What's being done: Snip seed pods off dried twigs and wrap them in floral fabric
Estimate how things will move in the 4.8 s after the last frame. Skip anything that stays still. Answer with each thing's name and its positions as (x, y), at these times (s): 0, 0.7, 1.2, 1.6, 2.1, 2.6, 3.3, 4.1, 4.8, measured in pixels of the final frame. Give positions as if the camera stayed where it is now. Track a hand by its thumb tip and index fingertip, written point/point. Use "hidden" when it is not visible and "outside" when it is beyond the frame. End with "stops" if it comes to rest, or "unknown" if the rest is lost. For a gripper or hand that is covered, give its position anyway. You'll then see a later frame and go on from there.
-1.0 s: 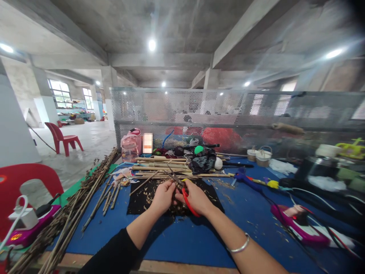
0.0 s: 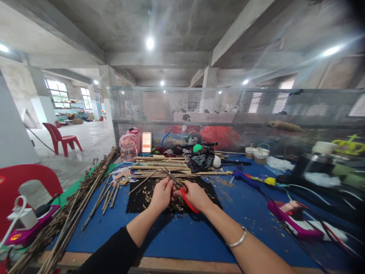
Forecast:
red and yellow handled scissors: (181, 187) (185, 188) (181, 186) (180, 186) (181, 186) (181, 186) (199, 180) (181, 185) (181, 186)
left hand: (175, 181)/(175, 186) (174, 178)/(172, 179) (175, 178)/(174, 178) (177, 182)/(179, 184) (176, 181)/(177, 183) (177, 181)/(178, 185) (173, 178)/(173, 176) (174, 177)/(174, 180) (174, 179)/(176, 181)
right hand: (176, 192)/(183, 192) (177, 188)/(180, 190) (175, 192)/(181, 183) (175, 192)/(182, 187) (176, 190)/(184, 190) (176, 190)/(183, 188) (189, 176)/(193, 180) (176, 191)/(180, 183) (176, 191)/(183, 190)

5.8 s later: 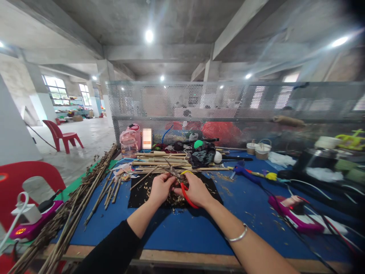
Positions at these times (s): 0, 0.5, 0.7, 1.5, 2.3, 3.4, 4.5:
left hand: (177, 178)/(178, 178) (177, 177)/(178, 177) (178, 177)/(179, 177) (175, 175)/(176, 177) (175, 175)/(176, 179) (175, 175)/(175, 186) (176, 175)/(174, 177)

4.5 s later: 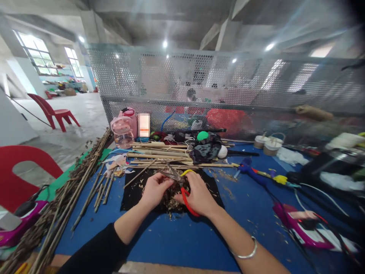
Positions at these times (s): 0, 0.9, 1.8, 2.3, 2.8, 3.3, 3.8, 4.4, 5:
right hand: (178, 194)/(183, 180) (176, 197)/(185, 191) (176, 196)/(186, 190) (177, 194)/(184, 186) (174, 193)/(183, 185) (176, 194)/(184, 188) (174, 192)/(183, 185) (179, 190)/(186, 189) (178, 190)/(183, 182)

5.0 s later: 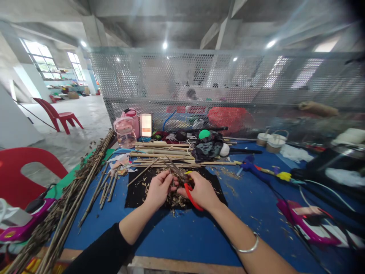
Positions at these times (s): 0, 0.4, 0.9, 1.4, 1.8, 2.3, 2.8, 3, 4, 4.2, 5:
small dried twig with seed pods: (173, 174) (175, 179) (175, 180) (176, 179) (177, 179) (172, 174) (174, 181) (174, 181) (176, 181) (175, 180) (172, 175)
left hand: (176, 175)/(176, 173) (179, 179)/(181, 181) (178, 179)/(181, 183) (180, 181)/(180, 188) (179, 180)/(181, 185) (174, 174)/(174, 174) (177, 181)/(179, 184) (177, 180)/(179, 185) (178, 183)/(183, 184) (176, 182)/(181, 184) (174, 176)/(174, 170)
right hand: (180, 188)/(186, 180) (178, 194)/(184, 179) (179, 192)/(186, 185) (178, 191)/(186, 185) (182, 192)/(188, 189) (183, 185)/(188, 181) (180, 196)/(184, 179) (179, 193)/(184, 180) (179, 192)/(186, 184) (180, 191)/(187, 184) (182, 186)/(186, 181)

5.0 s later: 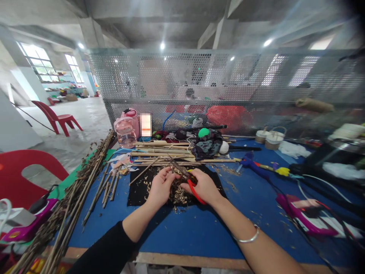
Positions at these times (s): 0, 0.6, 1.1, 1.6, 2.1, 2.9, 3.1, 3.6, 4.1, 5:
red and yellow handled scissors: (188, 180) (186, 182) (186, 184) (186, 183) (184, 180) (182, 168) (183, 171) (182, 174) (183, 173) (180, 176)
left hand: (175, 174)/(175, 169) (178, 178)/(179, 176) (176, 178)/(177, 175) (177, 178)/(179, 177) (177, 175)/(176, 174) (178, 166)/(176, 166) (178, 169)/(176, 170) (175, 171)/(172, 172) (174, 170)/(170, 173) (172, 172)/(168, 175)
right hand: (183, 184)/(187, 179) (179, 191)/(186, 181) (181, 189)/(189, 185) (180, 188)/(188, 182) (180, 186)/(188, 182) (176, 176)/(182, 163) (176, 179)/(182, 168) (175, 181)/(183, 174) stops

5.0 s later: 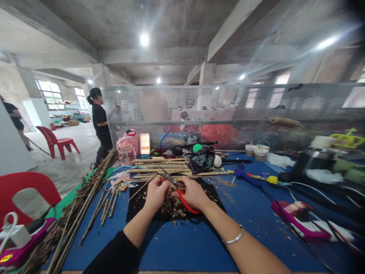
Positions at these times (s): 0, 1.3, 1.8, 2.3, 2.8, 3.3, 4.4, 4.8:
red and yellow handled scissors: (178, 187) (183, 178) (186, 176) (185, 176) (184, 175) (177, 180) (175, 175) (183, 177)
left hand: (170, 182)/(166, 186) (175, 180)/(167, 186) (176, 178)/(169, 186) (173, 177)/(168, 185) (175, 176)/(167, 183) (172, 176)/(167, 183) (165, 171)/(158, 179) (161, 175)/(164, 180)
right hand: (173, 193)/(180, 187) (180, 177)/(178, 188) (185, 171)/(191, 184) unknown

